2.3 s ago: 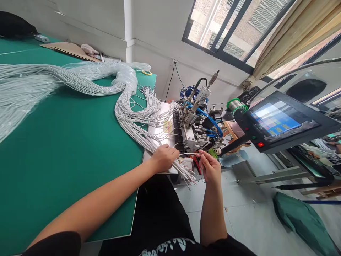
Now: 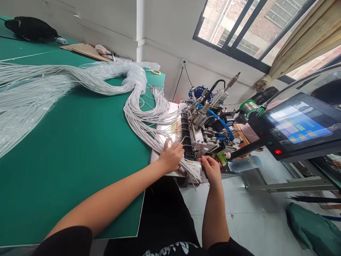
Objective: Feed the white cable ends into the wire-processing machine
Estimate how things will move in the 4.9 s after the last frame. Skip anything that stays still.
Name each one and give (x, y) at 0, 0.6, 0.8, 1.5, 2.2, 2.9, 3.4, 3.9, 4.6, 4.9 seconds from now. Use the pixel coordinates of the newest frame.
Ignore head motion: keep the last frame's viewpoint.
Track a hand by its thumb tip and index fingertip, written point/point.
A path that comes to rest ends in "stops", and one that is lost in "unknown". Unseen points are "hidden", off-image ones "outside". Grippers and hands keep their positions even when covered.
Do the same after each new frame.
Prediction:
white cable: hidden (191, 162) (191, 160) (192, 160) (194, 156) (193, 155) (189, 145) (189, 145) (189, 145) hidden
left hand: (180, 158)/(182, 154) (184, 157)/(189, 155) (185, 157)/(191, 155) (186, 160)/(186, 161) (181, 157)/(189, 156) (177, 159)/(186, 155) (181, 157)/(186, 154) (186, 157)/(191, 155) (185, 154)/(183, 157) (184, 154)/(182, 158)
right hand: (202, 157)/(201, 162) (195, 167)/(194, 163) (195, 162)/(193, 162) (198, 157)/(197, 160) (198, 156)/(198, 160) (198, 155)/(199, 160) (204, 159)/(202, 164) (193, 163)/(192, 162) (202, 155)/(199, 154) (203, 157)/(198, 155)

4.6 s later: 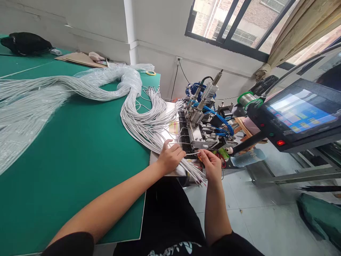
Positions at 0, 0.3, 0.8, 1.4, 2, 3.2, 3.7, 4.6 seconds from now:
left hand: (184, 152)/(182, 156) (183, 153)/(181, 157) (179, 154)/(181, 157) (178, 155)/(180, 157) (179, 156)/(180, 157) (178, 157)/(180, 157) (180, 156)/(180, 157) (176, 157)/(186, 153)

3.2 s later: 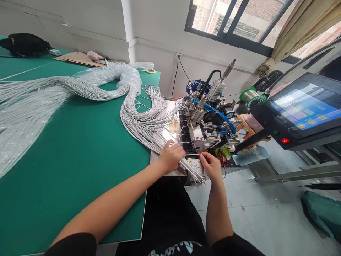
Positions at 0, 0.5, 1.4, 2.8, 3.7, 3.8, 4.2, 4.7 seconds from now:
left hand: (179, 156)/(181, 157) (180, 155)/(181, 156) (177, 157)/(187, 152) (177, 158)/(185, 151) (179, 156)/(183, 157) stops
right hand: (200, 155)/(198, 156) (200, 155)/(198, 157) (199, 151)/(199, 155) (208, 156)/(206, 161) (201, 161)/(201, 163) stops

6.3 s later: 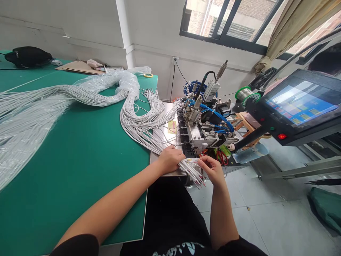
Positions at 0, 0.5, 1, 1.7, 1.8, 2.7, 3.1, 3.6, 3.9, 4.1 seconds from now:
white cable: (192, 160) (192, 159) (193, 159) (192, 157) (192, 157) (192, 155) stops
left hand: (180, 160)/(180, 161) (180, 161)/(180, 161) (179, 159)/(182, 158) (176, 160)/(180, 157) (176, 159)/(180, 156) (178, 158)/(184, 157) (180, 156)/(188, 152) stops
right hand: (199, 161)/(198, 163) (199, 161)/(199, 164) (199, 160)/(199, 163) (202, 159)/(201, 161) (203, 159)/(200, 161) (202, 149)/(201, 153) (199, 152)/(200, 156) stops

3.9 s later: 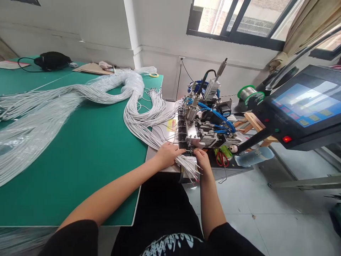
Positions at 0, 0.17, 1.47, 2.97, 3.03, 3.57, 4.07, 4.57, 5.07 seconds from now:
white cable: (189, 151) (189, 151) (182, 142) hidden hidden hidden hidden hidden hidden
white cable: hidden hidden (193, 160) (191, 156) (191, 156) (189, 151) stops
left hand: (174, 156)/(184, 151) (174, 156)/(183, 151) (177, 153)/(183, 154) (176, 156)/(180, 157) (175, 157)/(180, 158) (174, 156)/(183, 151) stops
right hand: (194, 151)/(196, 155) (194, 151)/(195, 155) (202, 164)/(203, 168) (200, 154)/(199, 156) (200, 153)/(199, 155) (195, 151)/(196, 156) stops

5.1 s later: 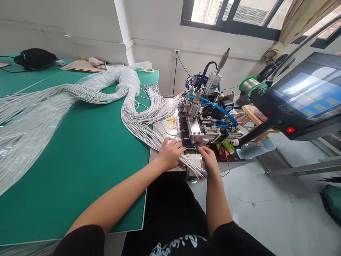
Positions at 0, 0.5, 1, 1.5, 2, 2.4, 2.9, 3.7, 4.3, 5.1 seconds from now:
white cable: hidden hidden hidden (191, 158) (190, 149) (191, 153) (192, 152) (192, 147) (185, 139) (185, 139)
left hand: (179, 155)/(185, 149) (178, 155)/(184, 149) (176, 153)/(184, 150) (187, 160)/(188, 156) (183, 150)/(185, 148) (183, 152)/(181, 155) (184, 151)/(185, 153) (179, 151)/(188, 148) stops
right hand: (198, 147)/(200, 153) (205, 149)/(205, 154) (207, 153)/(206, 157) (194, 162)/(194, 162) (196, 151)/(196, 153) (198, 150)/(198, 152) (199, 148)/(197, 151) (197, 146)/(200, 152) (202, 153)/(202, 157) (197, 165)/(197, 169)

